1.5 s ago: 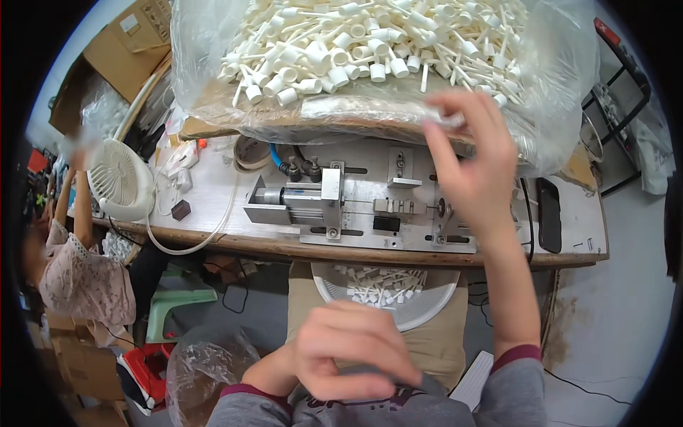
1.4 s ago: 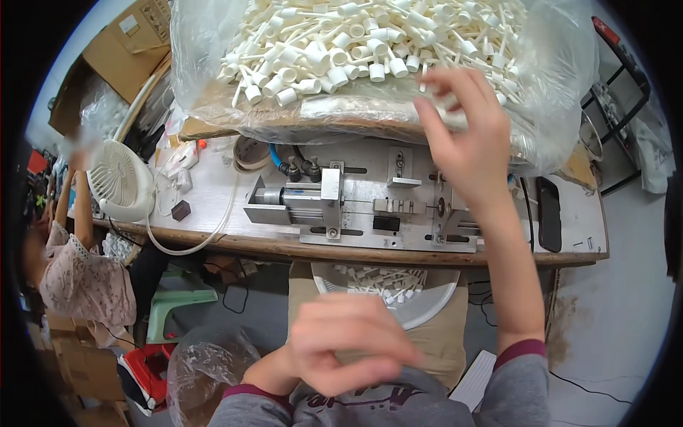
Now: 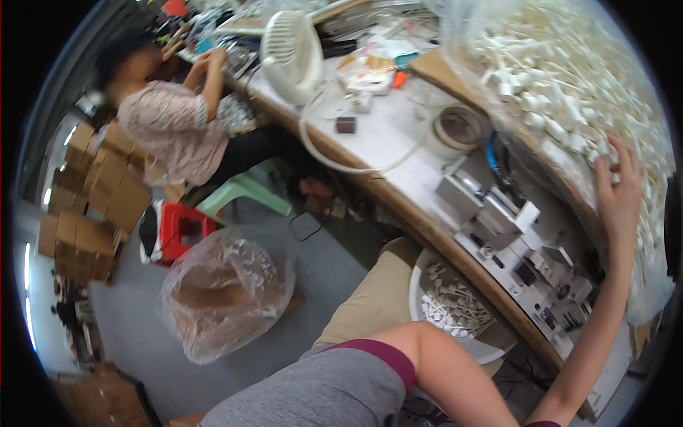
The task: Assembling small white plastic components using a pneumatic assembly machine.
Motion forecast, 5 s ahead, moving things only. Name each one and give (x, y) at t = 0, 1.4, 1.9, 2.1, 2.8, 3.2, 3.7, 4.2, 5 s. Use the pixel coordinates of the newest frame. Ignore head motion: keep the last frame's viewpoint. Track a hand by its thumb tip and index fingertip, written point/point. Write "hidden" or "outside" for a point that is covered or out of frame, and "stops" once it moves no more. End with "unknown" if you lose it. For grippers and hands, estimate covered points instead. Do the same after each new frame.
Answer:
white plastic cap with stem: hidden (587, 258) (536, 263) (536, 258) (536, 257) (501, 311) hidden hidden hidden
white plastic cap with stem: hidden (613, 245) (608, 276) (611, 282) (573, 310) (543, 289) (539, 256) (550, 274) hidden
right hand: (602, 158)/(607, 135) (597, 264)/(612, 251) (596, 292)/(610, 275) (600, 304)/(615, 282) (544, 320)/(570, 314) (519, 307)/(538, 297) (510, 295)/(520, 291) (581, 234)/(594, 223) (572, 267)/(590, 249)

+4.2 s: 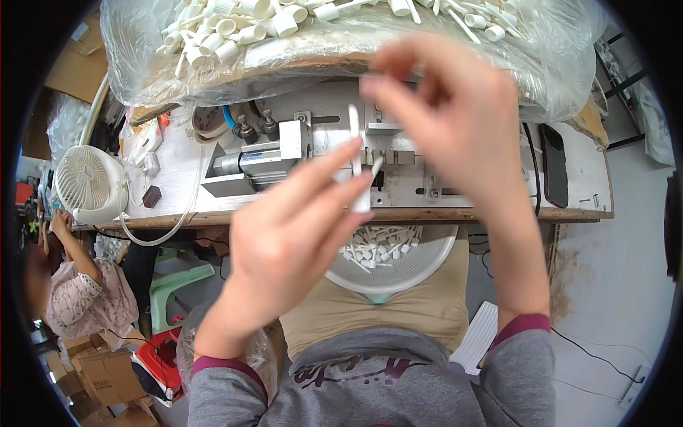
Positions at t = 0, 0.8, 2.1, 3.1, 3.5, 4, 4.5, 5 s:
white plastic cap with stem: (357, 165) (370, 150) hidden hidden hidden hidden hidden hidden
white plastic cap with stem: hidden hidden hidden hidden (401, 72) (370, 157) (370, 156) (372, 177)
left hand: (354, 209)/(361, 176) (366, 210)/(371, 182) (362, 215)/(367, 193) (393, 19)/(358, 6) (386, 90)/(383, 62) (360, 217)/(371, 193) (368, 211)/(380, 177) (372, 219)/(377, 185)
right hand: (374, 91)/(379, 64) (400, 132)/(400, 95) (394, 14)/outside (380, 211)/(379, 197) (375, 202)/(372, 186) outside (445, 37)/(435, 18) (370, 4)/outside

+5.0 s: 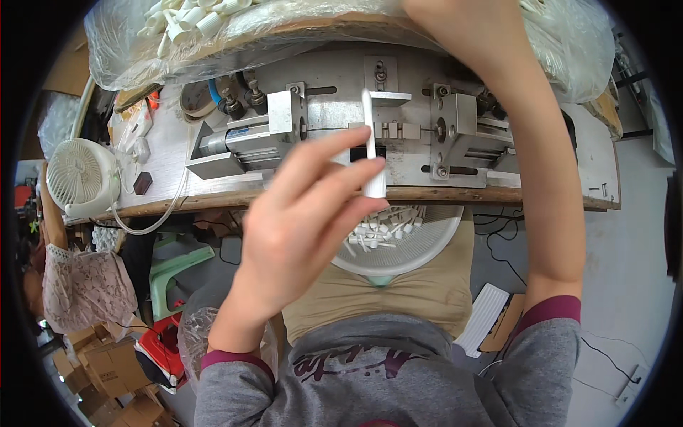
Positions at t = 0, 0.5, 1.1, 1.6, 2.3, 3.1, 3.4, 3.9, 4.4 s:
white plastic cap with stem: (372, 152) (370, 124) (359, 181) hidden hidden hidden hidden hidden hidden
white plastic cap with stem: hidden hidden (462, 59) (365, 119) (365, 198) hidden hidden hidden hidden
white plastic cap with stem: hidden hidden hidden hidden hidden outside (372, 151) (370, 123) (370, 157)
white plastic cap with stem: hidden hidden hidden hidden hidden outside outside outside (406, 139)
left hand: (373, 199)/(378, 161) (364, 193)/(366, 169) outside outside outside (370, 9)/outside (375, 205)/(377, 167) (371, 192)/(375, 166) (361, 105)/(341, 71)
right hand: outside outside (444, 103)/(448, 55) (372, 189)/(376, 174) outside outside outside outside (407, 180)/(412, 150)

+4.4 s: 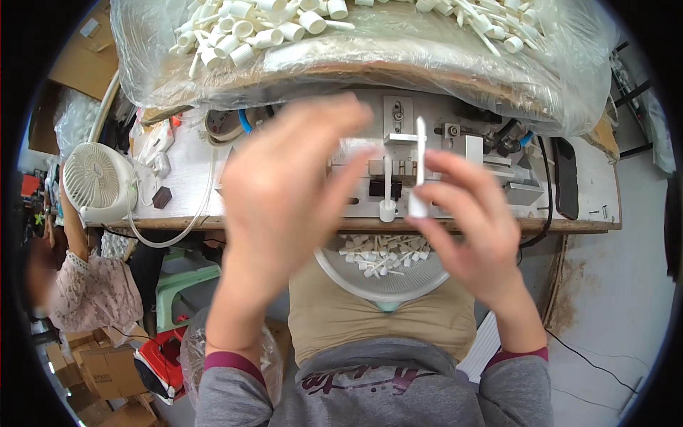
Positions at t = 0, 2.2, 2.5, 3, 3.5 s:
white plastic cap with stem: hidden (320, 96) (386, 185) (392, 200) (387, 167)
white plastic cap with stem: hidden hidden hidden (405, 12) (442, 22)
left hand: (383, 147)/(367, 116) (330, 149)/(323, 108) (374, 235)/(388, 204) (387, 243)/(393, 215) (380, 230)/(388, 205)
right hand: (419, 213)/(425, 187) (344, 22)/outside (352, 25)/outside (408, 28)/(411, 10) (440, 34)/(455, 7)

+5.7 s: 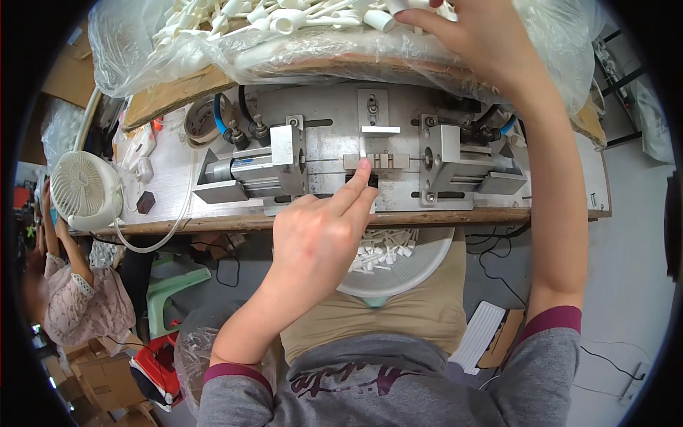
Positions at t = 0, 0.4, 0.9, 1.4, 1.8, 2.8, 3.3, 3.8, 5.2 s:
white plastic cap with stem: (363, 152) (361, 169) hidden hidden hidden hidden hidden hidden hidden
white plastic cap with stem: (397, 6) (411, 127) (362, 150) (366, 164) hidden hidden hidden hidden hidden
white plastic cap with stem: hidden hidden hidden (377, 160) (362, 152) hidden hidden hidden hidden
white plastic cap with stem: hidden hidden hidden hidden (376, 14) (363, 151) (362, 151) (344, 234) hidden
left hand: (360, 219)/(365, 197) (366, 172)/(368, 139) (378, 2)/outside (361, 212)/(375, 170) (361, 219)/(366, 195) (316, 79)/(326, 56) unknown
right hand: (408, 12)/outside (415, 166)/(417, 131) (380, 216)/(377, 207) (409, 85)/(414, 64) (376, 20)/(395, 14) (371, 217)/(371, 203) (365, 216)/(367, 198) (350, 285)/(353, 275) outside

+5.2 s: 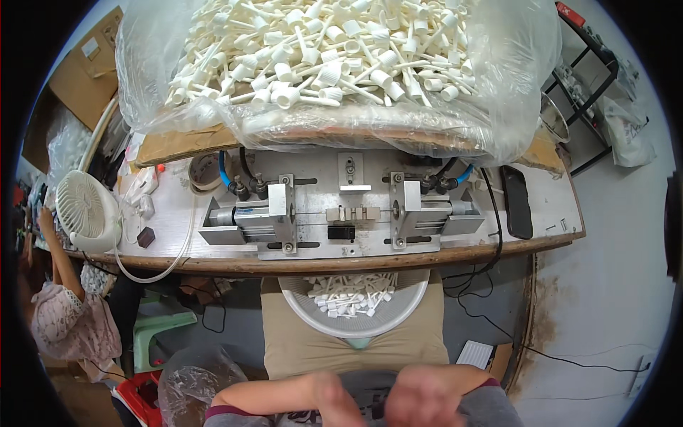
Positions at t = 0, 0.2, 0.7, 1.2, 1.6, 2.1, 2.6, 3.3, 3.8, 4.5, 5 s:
left hand: outside/(354, 419) (364, 396)/(351, 380) (378, 351)/(384, 340) (378, 347)/(386, 331) (386, 342)/(397, 317) (396, 342)/(411, 316) (400, 340)/(417, 313) (354, 319)/(358, 295) (383, 343)/(402, 324) outside outside

